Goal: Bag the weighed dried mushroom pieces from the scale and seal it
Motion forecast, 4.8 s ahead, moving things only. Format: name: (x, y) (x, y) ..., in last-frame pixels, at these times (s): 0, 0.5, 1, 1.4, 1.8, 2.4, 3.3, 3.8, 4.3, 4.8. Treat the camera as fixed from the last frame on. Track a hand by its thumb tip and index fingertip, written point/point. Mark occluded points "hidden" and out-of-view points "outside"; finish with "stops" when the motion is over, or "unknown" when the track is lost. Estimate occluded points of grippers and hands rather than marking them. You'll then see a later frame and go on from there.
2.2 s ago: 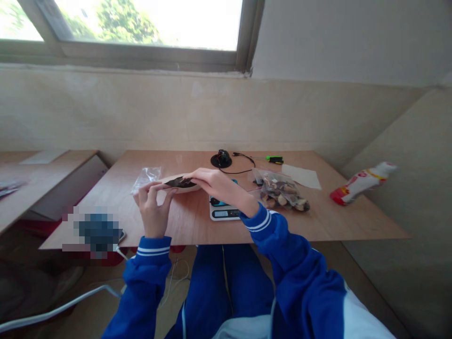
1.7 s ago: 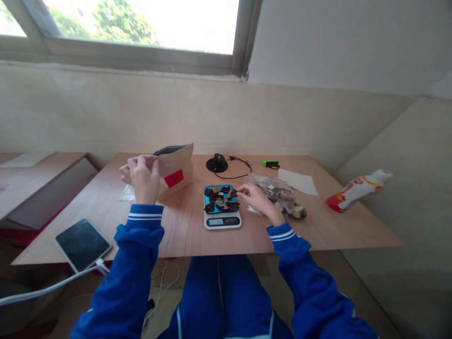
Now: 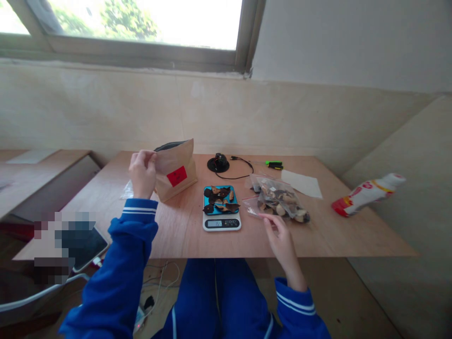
small clear zip bag: (128, 189) (128, 189) (128, 189) (128, 189) (128, 189) (134, 188) (183, 211) (173, 215) (170, 217) (188, 208)
left hand: (154, 156)/(156, 156) (153, 160)/(156, 159) (144, 174)/(131, 158) (144, 202)/(142, 194) (164, 168)/(162, 153) (154, 199)/(153, 197) (170, 235)/(169, 236) (154, 236)/(153, 239) (149, 237)/(148, 239) (175, 237)/(173, 240)
right hand: (265, 219)/(259, 217) (259, 225)/(252, 224) (256, 228)/(249, 227) (258, 230)/(251, 228) (250, 228)/(242, 226) (250, 233)/(243, 231) (235, 187)/(226, 184) (229, 188)/(226, 188) (233, 184)/(230, 183) (207, 208)/(198, 198)

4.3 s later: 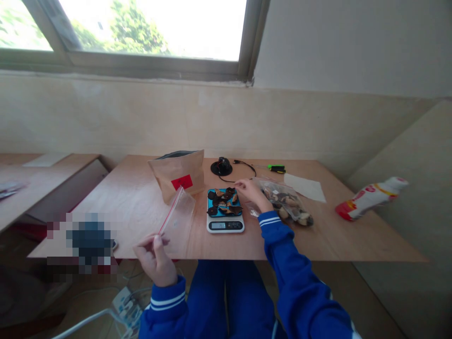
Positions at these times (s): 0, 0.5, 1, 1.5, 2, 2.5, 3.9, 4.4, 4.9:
small clear zip bag: (177, 218) (194, 209) (165, 224) (187, 216) (177, 222) (184, 218) (187, 204) (186, 209) (186, 213)
portion of dried mushroom pieces: (224, 202) (224, 202) (224, 202) (224, 202) (220, 203) (222, 199) (199, 207) (188, 211) (187, 214)
left hand: (157, 236)/(156, 239) (182, 237)/(179, 240) (180, 234)/(186, 242) (170, 235)/(172, 252) (171, 228)/(173, 243) (181, 219)/(181, 235) (195, 206)/(193, 218) (181, 210)/(180, 222) (178, 216)/(178, 230)
right hand: (236, 187)/(234, 186) (212, 209)/(203, 200) (188, 234)/(180, 230) (214, 219)/(209, 212) (218, 209)/(219, 192) (226, 204)/(225, 199) (192, 209)/(189, 205) (225, 210)/(222, 209) (222, 227)/(225, 226)

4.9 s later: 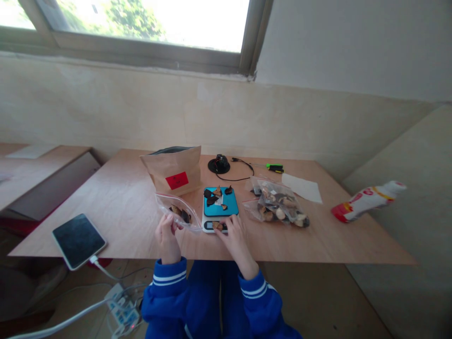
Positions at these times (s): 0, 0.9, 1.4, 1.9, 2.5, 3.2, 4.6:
small clear zip bag: (179, 213) (185, 217) (186, 217) (188, 216) (189, 211) (192, 215) (192, 217)
portion of dried mushroom pieces: (181, 214) (185, 215) (186, 216) (188, 216) (197, 216) (191, 216) (191, 219)
left hand: (171, 216)/(171, 230) (176, 219)/(179, 232) (179, 218)/(180, 232) (181, 216)/(182, 230) (190, 214)/(190, 227) (185, 216)/(186, 229) (185, 217)/(185, 232)
right hand: (218, 227)/(221, 226) (224, 208)/(224, 206) (212, 190)/(210, 183) (208, 202)/(207, 199) (187, 211)/(186, 192) (204, 196)/(219, 184) (225, 197)/(220, 193)

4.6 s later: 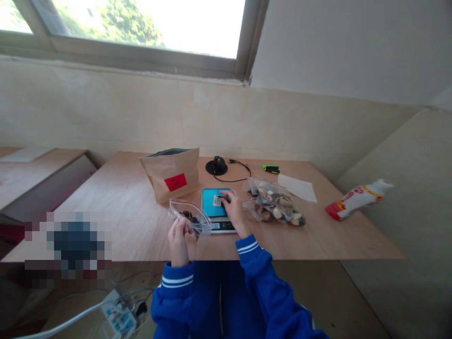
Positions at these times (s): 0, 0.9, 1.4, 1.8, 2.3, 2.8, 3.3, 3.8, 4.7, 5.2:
small clear zip bag: (191, 218) (194, 218) (198, 219) (201, 218) (220, 223) (220, 231) (227, 230) (226, 234) (226, 238) (223, 234)
portion of dried mushroom pieces: (190, 219) (193, 220) (196, 220) (200, 219) (219, 227) (219, 236) (226, 232) (224, 240) (225, 243) (222, 238)
left hand: (185, 217)/(184, 233) (190, 218)/(188, 233) (193, 218)/(192, 232) (192, 219)/(194, 234) (196, 215)/(202, 214) (194, 218)/(200, 220) (207, 221)/(206, 219) (205, 221)/(205, 223) stops
right hand: (223, 198)/(219, 194) (215, 199)/(213, 193) (205, 199)/(202, 193) (210, 232)/(211, 209) (248, 214)/(235, 210) (250, 219)/(237, 217) (256, 220)/(252, 220) (256, 221)/(246, 221) (247, 224)/(242, 226) (247, 222)/(241, 221)

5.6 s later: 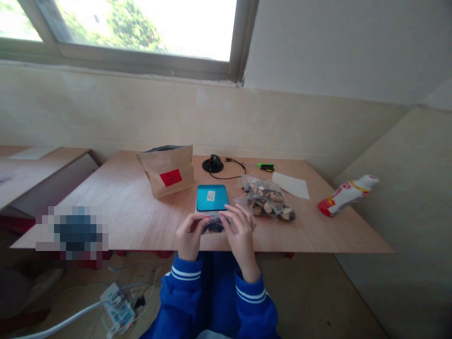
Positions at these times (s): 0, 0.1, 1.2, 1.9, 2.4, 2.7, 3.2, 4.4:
small clear zip bag: (213, 224) (215, 226) (209, 211) (211, 210) (214, 214) (213, 215) (211, 219) (209, 220)
portion of dried mushroom pieces: (213, 227) (215, 228) (210, 216) (212, 216) (215, 219) (214, 222) (211, 224) (209, 225)
left hand: (207, 218)/(206, 218) (208, 219)/(208, 219) (205, 200)/(200, 202) (207, 203)/(207, 203) (210, 204)/(209, 207) (208, 207)/(206, 208) (201, 207)/(200, 206) (199, 207)/(200, 210)
right hand: (224, 217)/(222, 213) (222, 217)/(220, 218) (210, 199)/(206, 199) (213, 192)/(209, 190) (213, 193)/(210, 196) (214, 197)/(210, 203) (217, 203)/(211, 210) (213, 207)/(209, 213)

